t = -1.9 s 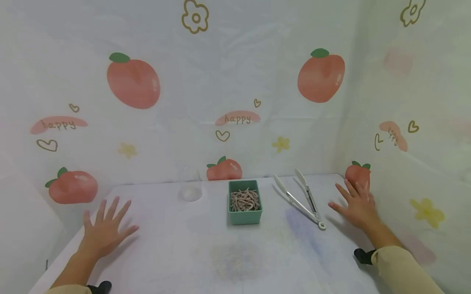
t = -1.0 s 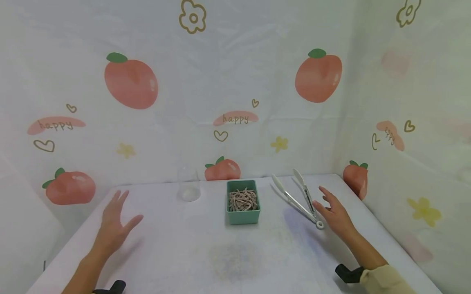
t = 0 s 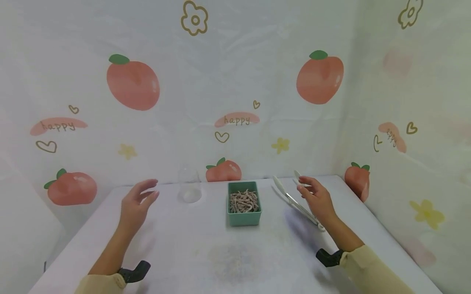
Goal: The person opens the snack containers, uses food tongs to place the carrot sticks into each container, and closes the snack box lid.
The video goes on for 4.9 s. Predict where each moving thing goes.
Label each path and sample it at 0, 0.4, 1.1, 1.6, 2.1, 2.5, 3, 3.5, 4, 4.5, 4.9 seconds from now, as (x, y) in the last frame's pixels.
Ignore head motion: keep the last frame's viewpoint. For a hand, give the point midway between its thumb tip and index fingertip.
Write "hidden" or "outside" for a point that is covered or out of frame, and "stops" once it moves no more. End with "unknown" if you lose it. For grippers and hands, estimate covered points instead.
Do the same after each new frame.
clear plastic jar: (190, 186) (190, 186) (190, 186) (190, 186) (190, 186) (188, 186) (192, 188) (199, 194) (207, 198) (213, 201) (214, 203)
clear round lid: (188, 171) (188, 171) (188, 171) (188, 171) (188, 171) (187, 171) (190, 175) (196, 181) (204, 183) (210, 188) (212, 190)
left hand: (153, 187) (160, 176) (177, 176) (180, 177) (183, 179) (182, 182) (186, 183) (194, 189) (202, 192) (208, 195) (210, 194)
right hand: (298, 182) (284, 175) (260, 185) (255, 193) stops

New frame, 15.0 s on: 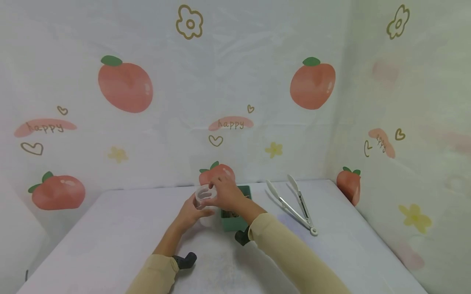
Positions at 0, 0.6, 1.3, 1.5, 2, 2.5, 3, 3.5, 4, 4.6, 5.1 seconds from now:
clear round lid: (206, 194) (206, 194) (206, 195) (206, 194) (207, 194) (206, 193) (206, 193) (207, 192) (211, 185) (228, 181) (253, 183)
right hand: (204, 198) (208, 196) (203, 199) (204, 199) (201, 199) (200, 196) (201, 196) (203, 194) (205, 186) (225, 184) (244, 185)

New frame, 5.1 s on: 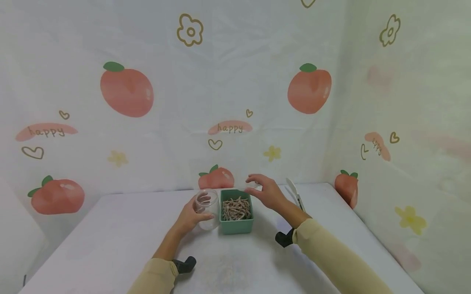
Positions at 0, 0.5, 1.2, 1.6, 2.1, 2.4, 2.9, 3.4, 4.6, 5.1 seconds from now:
clear round lid: (252, 185) (264, 194) (265, 210) (265, 216) stops
metal tongs with white tips: (297, 198) (297, 198) (297, 198) (297, 198) (297, 198) (297, 198) (297, 198) (297, 198) (290, 208) (286, 207)
right hand: (243, 187) (258, 195) (260, 212) (262, 219) (263, 222) (263, 223) (264, 219) (276, 207) (301, 217) (302, 222)

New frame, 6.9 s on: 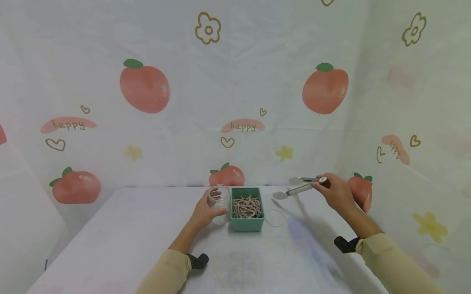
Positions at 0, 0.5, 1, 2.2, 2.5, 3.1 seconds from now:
metal tongs with white tips: (302, 186) (296, 174) (287, 168) (258, 187) (256, 190) (257, 192)
right hand: (313, 183) (309, 169) (300, 159) (267, 172) (257, 179) (255, 190)

